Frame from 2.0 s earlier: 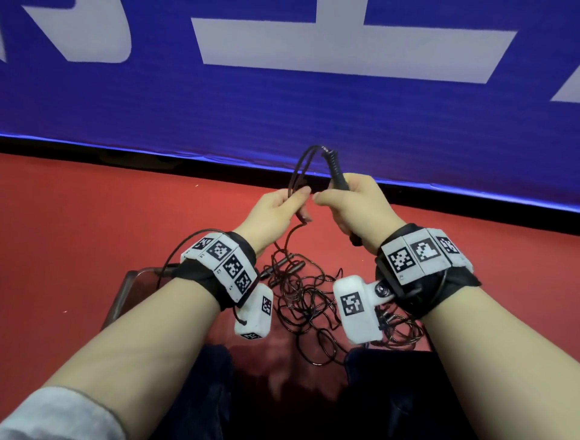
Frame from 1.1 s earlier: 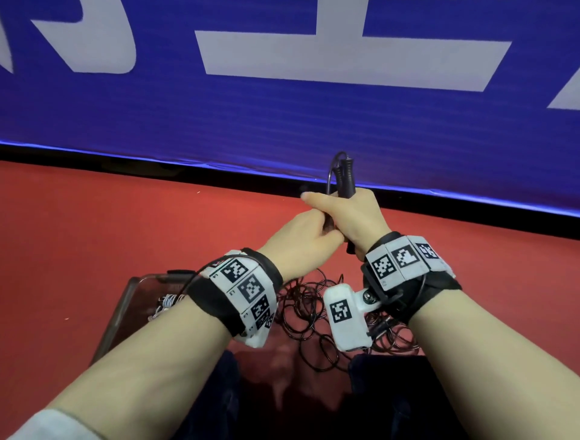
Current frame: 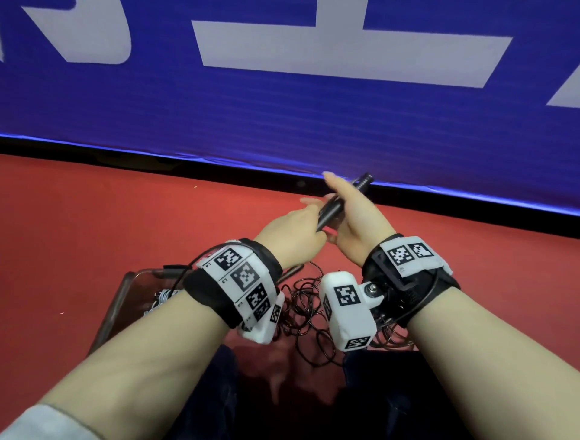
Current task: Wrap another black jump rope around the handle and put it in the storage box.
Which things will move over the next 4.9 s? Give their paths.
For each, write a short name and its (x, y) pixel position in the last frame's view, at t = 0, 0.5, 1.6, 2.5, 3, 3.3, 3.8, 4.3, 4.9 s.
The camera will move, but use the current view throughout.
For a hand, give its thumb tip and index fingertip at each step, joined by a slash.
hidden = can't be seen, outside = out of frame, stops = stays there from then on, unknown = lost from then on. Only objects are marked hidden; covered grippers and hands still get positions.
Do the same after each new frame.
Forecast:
black jump rope: (339, 204) (319, 245) (319, 209) (337, 194) (341, 227) (314, 256) (332, 203) (333, 245) (324, 220)
left hand: (320, 229)/(318, 218) (300, 243)/(307, 236) (312, 232)/(332, 195) (309, 181)/(321, 214) (312, 244)/(325, 239) (300, 226)/(320, 226) (319, 224)/(310, 245) (321, 235)/(329, 239) (314, 232)/(316, 241)
right hand: (322, 175)/(323, 192) (313, 263)/(297, 234) (311, 226)/(327, 227) (325, 207)/(342, 215) (349, 237)/(352, 236) (325, 261)/(330, 264) (332, 215)/(343, 221) (338, 250)/(346, 252) (329, 226)/(336, 234)

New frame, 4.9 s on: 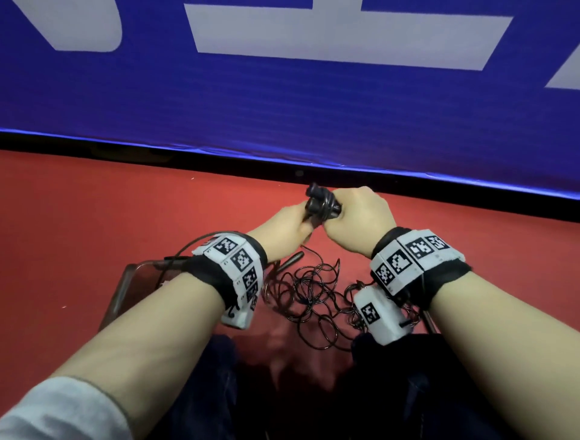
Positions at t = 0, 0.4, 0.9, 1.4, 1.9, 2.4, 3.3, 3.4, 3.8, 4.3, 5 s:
black jump rope: (325, 205) (341, 215) (314, 241) (345, 193) (309, 240) (329, 198) (303, 250) (308, 240) (338, 186) (327, 185) (333, 177)
left hand: (315, 218)/(318, 227) (327, 244)/(325, 248) (309, 222)/(307, 219) (327, 205)/(327, 222) (294, 203)/(323, 195) (314, 214)/(312, 212) (317, 212)/(317, 201) (324, 202)/(315, 201) (334, 224)/(330, 199) (333, 169)/(313, 202) (330, 181)/(325, 224)
right hand: (331, 211)/(338, 218) (345, 223)/(353, 225) (323, 242)/(325, 242) (354, 203)/(355, 207) (319, 240)/(323, 246) (333, 210)/(337, 220) (313, 248)/(318, 252) (313, 237)/(316, 241) (332, 195)/(343, 207) (325, 208)/(336, 195) (336, 203)/(345, 207)

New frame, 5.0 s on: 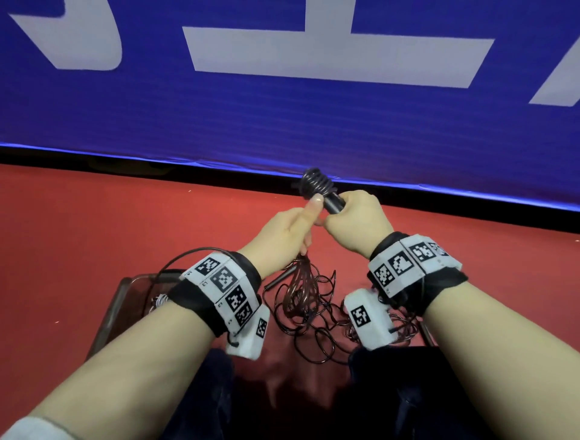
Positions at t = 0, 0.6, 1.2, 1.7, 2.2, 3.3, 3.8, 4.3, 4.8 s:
black jump rope: (324, 192) (320, 261) (312, 212) (319, 193) (337, 182) (358, 182) (366, 185) (399, 180) (323, 186)
left hand: (322, 197)/(318, 238) (286, 258)/(290, 269) (312, 230)/(317, 229) (314, 230)/(317, 230) (289, 219)/(248, 201) (294, 221)/(293, 206) (305, 221)/(305, 237) (273, 276)/(268, 284) (330, 243)/(324, 242)
right hand: (329, 217)/(337, 221) (327, 267)/(330, 270) (323, 229)/(332, 232) (309, 224)/(303, 206) (325, 214)/(321, 208) (344, 212)/(352, 208) (350, 215)/(353, 212) (380, 206)/(383, 206) (323, 222)/(322, 218)

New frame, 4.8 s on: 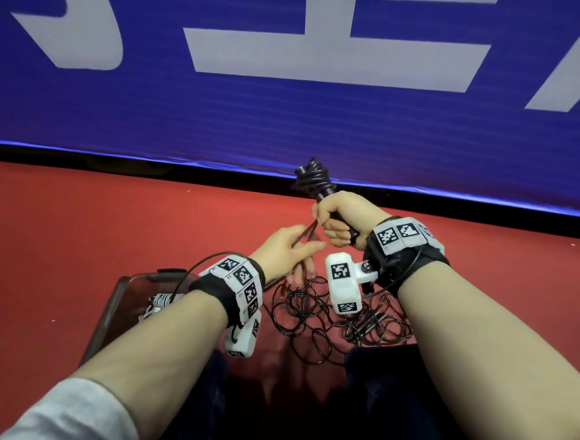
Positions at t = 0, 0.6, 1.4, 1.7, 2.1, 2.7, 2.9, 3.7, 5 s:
black jump rope: (321, 188) (307, 206) (301, 254) (287, 265) (302, 193) (322, 209) (328, 222) (284, 250) (331, 210)
left hand: (327, 244)/(321, 242) (300, 232)/(304, 238) (280, 230)/(292, 229) (300, 243)/(306, 244) (307, 218)/(312, 223) (315, 238)/(325, 224) (316, 247)/(326, 231) (298, 221)/(289, 231) (300, 203)/(304, 202)
right hand: (320, 223)/(319, 219) (318, 238)/(315, 231) (320, 262)/(317, 266) (310, 279)/(311, 282) (311, 235)/(302, 237) (338, 222)/(340, 226) (345, 227)/(346, 231) (302, 251)/(314, 257) (331, 236)/(339, 230)

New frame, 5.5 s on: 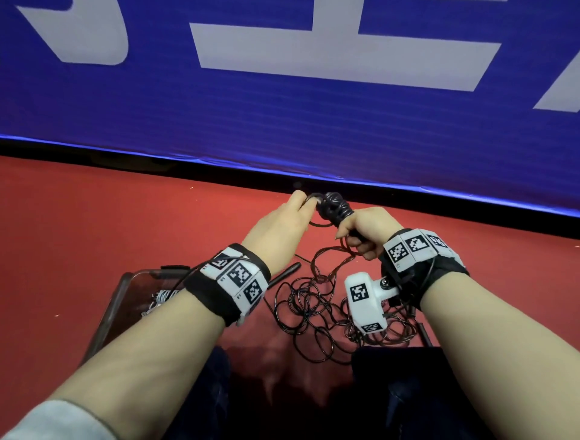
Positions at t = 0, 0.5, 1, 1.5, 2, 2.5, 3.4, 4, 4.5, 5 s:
black jump rope: (338, 212) (338, 206) (327, 204) (319, 211) (317, 213) (313, 201) (322, 215) (305, 263) (305, 206) (331, 200)
left hand: (301, 228)/(312, 205) (321, 209)/(315, 213) (300, 179)/(301, 176) (291, 180)/(303, 194) (295, 191)/(298, 200) (288, 187)/(299, 184) (327, 254)/(328, 246) (301, 218)/(316, 211) (295, 218)/(291, 229) (309, 231)/(309, 234)
right hand: (340, 239)/(350, 232) (337, 231)/(346, 225) (331, 235)/(345, 223) (325, 249)/(311, 240) (322, 249)/(304, 232) (306, 231)/(323, 223) (332, 244)/(328, 234) (323, 263)/(316, 263) (311, 238)/(315, 239) (334, 221)/(338, 217)

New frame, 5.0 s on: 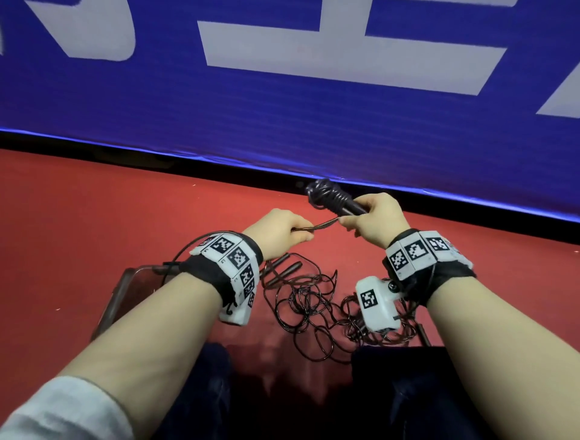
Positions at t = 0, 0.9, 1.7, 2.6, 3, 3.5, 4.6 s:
black jump rope: (336, 200) (316, 243) (333, 205) (312, 266) (338, 216) (337, 209) (323, 213)
left hand: (314, 230)/(313, 233) (319, 225)/(310, 236) (328, 214)/(328, 222) (310, 250)/(296, 246) (323, 220)/(321, 218) (321, 194)/(336, 190) (331, 188)/(307, 213)
right hand: (338, 220)/(342, 216) (322, 233)/(307, 212) (322, 230)/(322, 214) (325, 270)/(326, 274) (341, 251)/(337, 241) (353, 245)/(326, 228) (316, 216)/(316, 207)

